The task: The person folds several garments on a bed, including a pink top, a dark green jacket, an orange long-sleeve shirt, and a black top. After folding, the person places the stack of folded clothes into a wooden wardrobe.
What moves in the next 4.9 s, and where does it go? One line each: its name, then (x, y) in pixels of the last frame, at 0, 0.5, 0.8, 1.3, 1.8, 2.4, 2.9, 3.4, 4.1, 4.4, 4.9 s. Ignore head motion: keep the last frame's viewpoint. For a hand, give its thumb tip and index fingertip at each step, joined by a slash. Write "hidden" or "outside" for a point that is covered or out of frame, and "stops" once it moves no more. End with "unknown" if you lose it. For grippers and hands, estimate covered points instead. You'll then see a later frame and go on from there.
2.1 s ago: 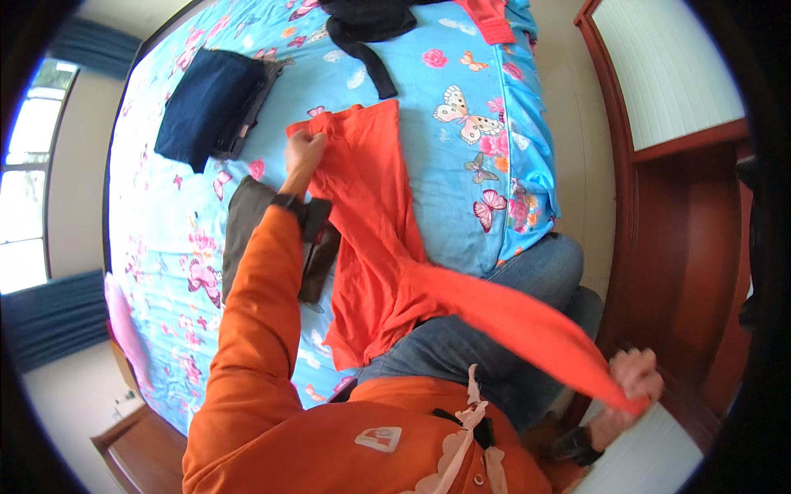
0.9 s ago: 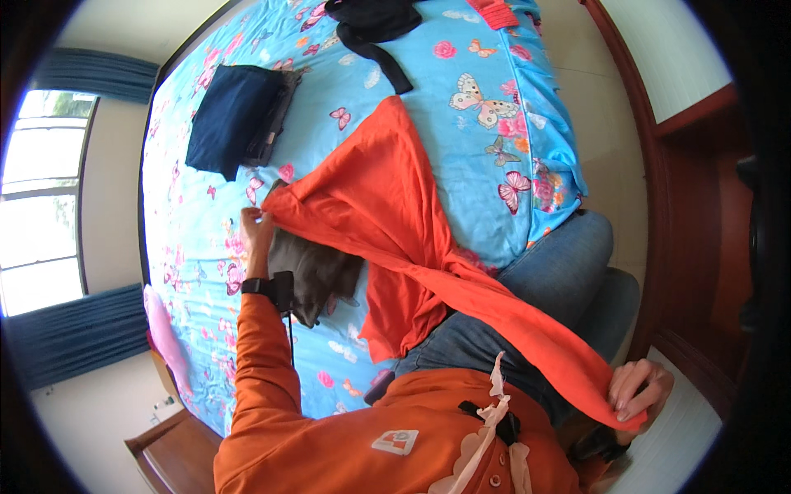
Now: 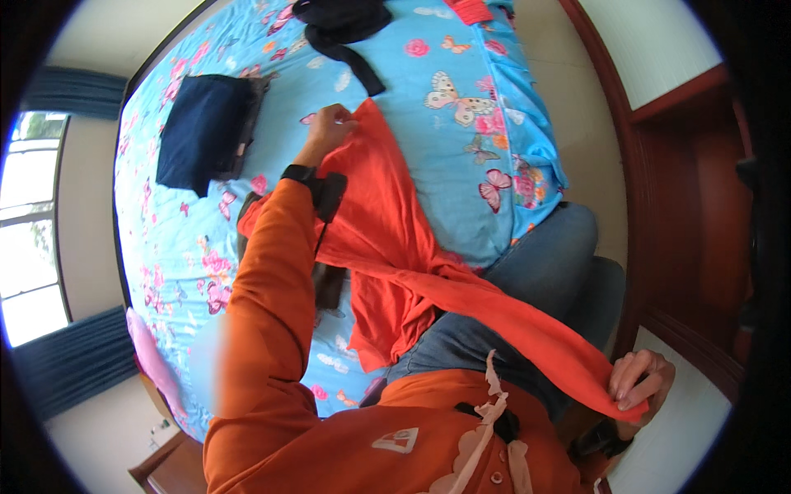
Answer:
orange long-sleeve shirt: (383, 232) (390, 231) (396, 229) (402, 210) (399, 219) (408, 226) (399, 220) (402, 234) (385, 211) (395, 206) (401, 209)
left hand: (355, 126)/(348, 119) (333, 116)/(330, 111) (367, 110)/(368, 103) (303, 146)/(298, 133) (293, 184)/(296, 169) (361, 52)/(363, 29) (436, 261)/(433, 229) (484, 298)/(472, 261) (428, 262)/(437, 273) (330, 139)/(325, 135) (356, 196)/(359, 198)
right hand: (610, 431)/(624, 407) (612, 426)/(623, 405) (621, 426)/(631, 410) (660, 371)/(657, 375) (655, 375)/(652, 373) (644, 365)/(649, 371) (673, 341)/(681, 312) (703, 302)/(712, 288) (419, 122)/(417, 94) (447, 248)/(445, 229) (459, 237)/(469, 218)

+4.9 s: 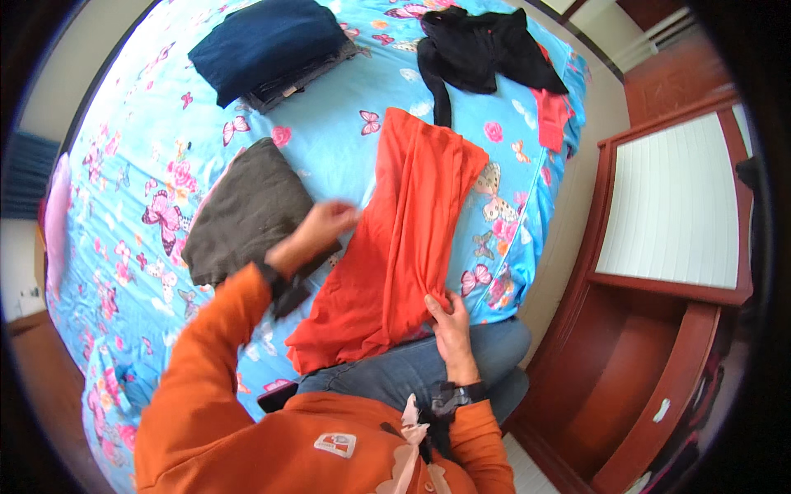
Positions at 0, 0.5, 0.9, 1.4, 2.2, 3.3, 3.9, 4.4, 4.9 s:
orange long-sleeve shirt: (393, 247) (386, 266) (395, 295) (413, 283) (397, 251) (244, 208) (239, 217) stops
black ribbed top: (480, 47) (480, 47) (480, 47) (480, 47) (480, 47) (480, 47) (480, 47) (529, 52) (531, 282)
left hand: (362, 211)/(358, 212) (311, 336)/(321, 334) (316, 361)/(324, 340) (299, 244)/(354, 259) (372, 281)/(386, 270) (187, 214)/(160, 208) (315, 179)/(311, 157) (451, 142)/(443, 141) (404, 381)/(412, 371)
right hand: (428, 299)/(438, 286) (418, 299)/(438, 280) (396, 328)/(406, 302) (425, 298)/(427, 279) (423, 291)/(416, 289) (444, 290)/(440, 288) (433, 288)/(455, 276) (432, 286)/(452, 278) (431, 288)/(438, 269)

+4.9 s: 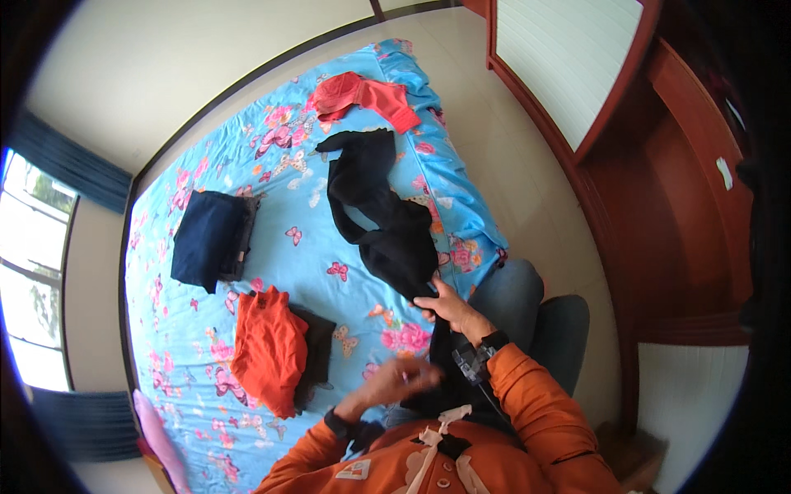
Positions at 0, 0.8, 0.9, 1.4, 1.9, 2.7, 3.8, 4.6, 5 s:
black ribbed top: (393, 241) (387, 243) (386, 244) (387, 241) (637, 168) hidden (691, 121) (728, 243) (743, 270)
left hand: (430, 380)/(436, 369) (330, 308)/(338, 301) (318, 314)/(328, 312) (378, 336)/(354, 316) (502, 108)/(503, 81) unknown
right hand: (414, 300)/(415, 283) (456, 276)/(456, 259) (454, 277)/(459, 254) (430, 290)/(428, 279) unknown

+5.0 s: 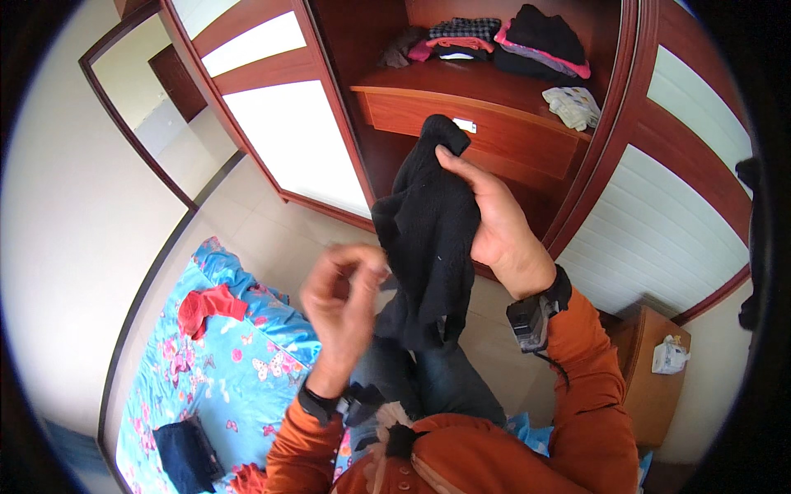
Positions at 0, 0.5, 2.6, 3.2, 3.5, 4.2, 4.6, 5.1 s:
black ribbed top: (430, 241) (443, 235) (438, 288) (437, 266) (382, 253) (328, 219) (365, 427) (392, 457)
left hand: (378, 256)/(374, 247) (450, 287)/(439, 273) (409, 307)/(405, 294) (424, 299)/(393, 257) (318, 236)/(317, 215) (180, 178)/(193, 169) (228, 471)/(247, 471) outside
right hand: (443, 150)/(421, 157) (469, 176)/(447, 177) (469, 234)/(453, 230) (460, 214)/(450, 208) (477, 163)/(478, 170) (500, 114)/(470, 46) (618, 389)/(595, 400) (547, 455)/(525, 487)

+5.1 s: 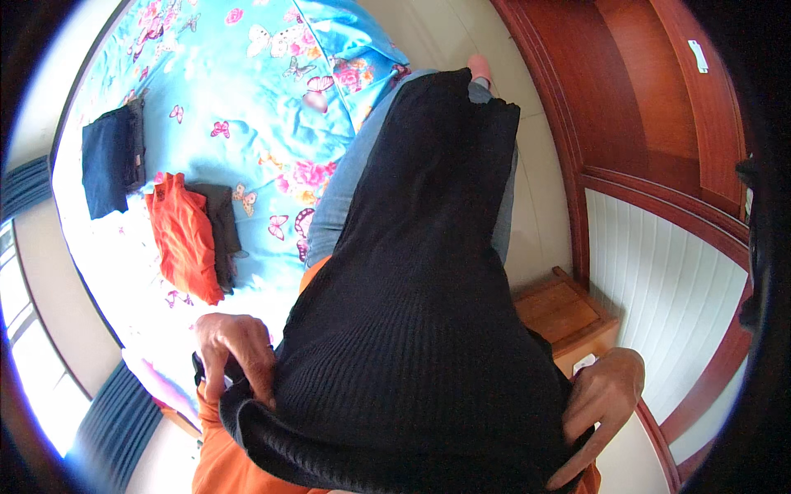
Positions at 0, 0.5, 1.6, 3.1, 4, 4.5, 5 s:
black ribbed top: (414, 303) (407, 303) (428, 253) hidden (441, 150) (428, 84) (417, 99)
left hand: (205, 400)/(267, 406) (312, 211)/(348, 227) (309, 217)/(318, 180) unknown
right hand: (585, 450)/(558, 479) (524, 327)/(523, 328) (593, 205)/(576, 187) unknown

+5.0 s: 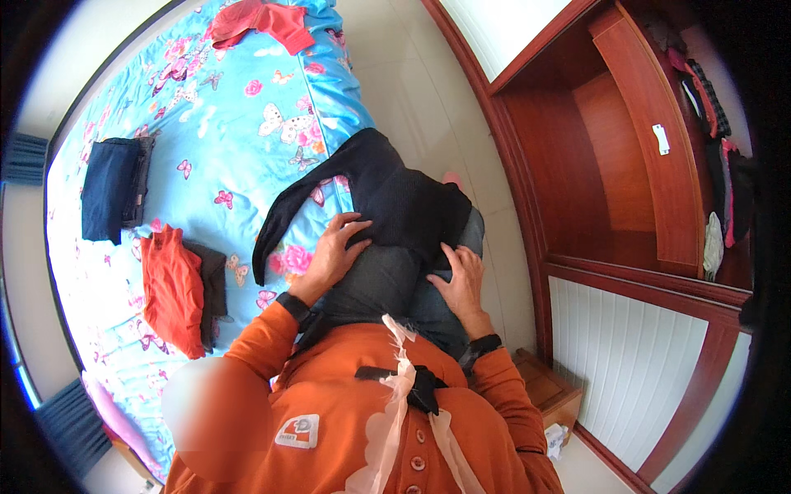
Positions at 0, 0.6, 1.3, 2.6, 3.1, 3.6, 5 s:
black ribbed top: (402, 204) (478, 148) (519, 174) (560, 166) (451, 93) (140, 24) (300, 231)
left hand: (369, 247)/(368, 218) (334, 31)/(352, 33) (399, 42)/(405, 56) (520, 143)/(528, 109) (329, 65)/(339, 43) unknown
right hand: (440, 269)/(445, 249) (659, 213)/(643, 187) (670, 220)/(645, 196) (698, 211)/(705, 173) (634, 116)/(638, 75) outside (386, 191)/(389, 185)

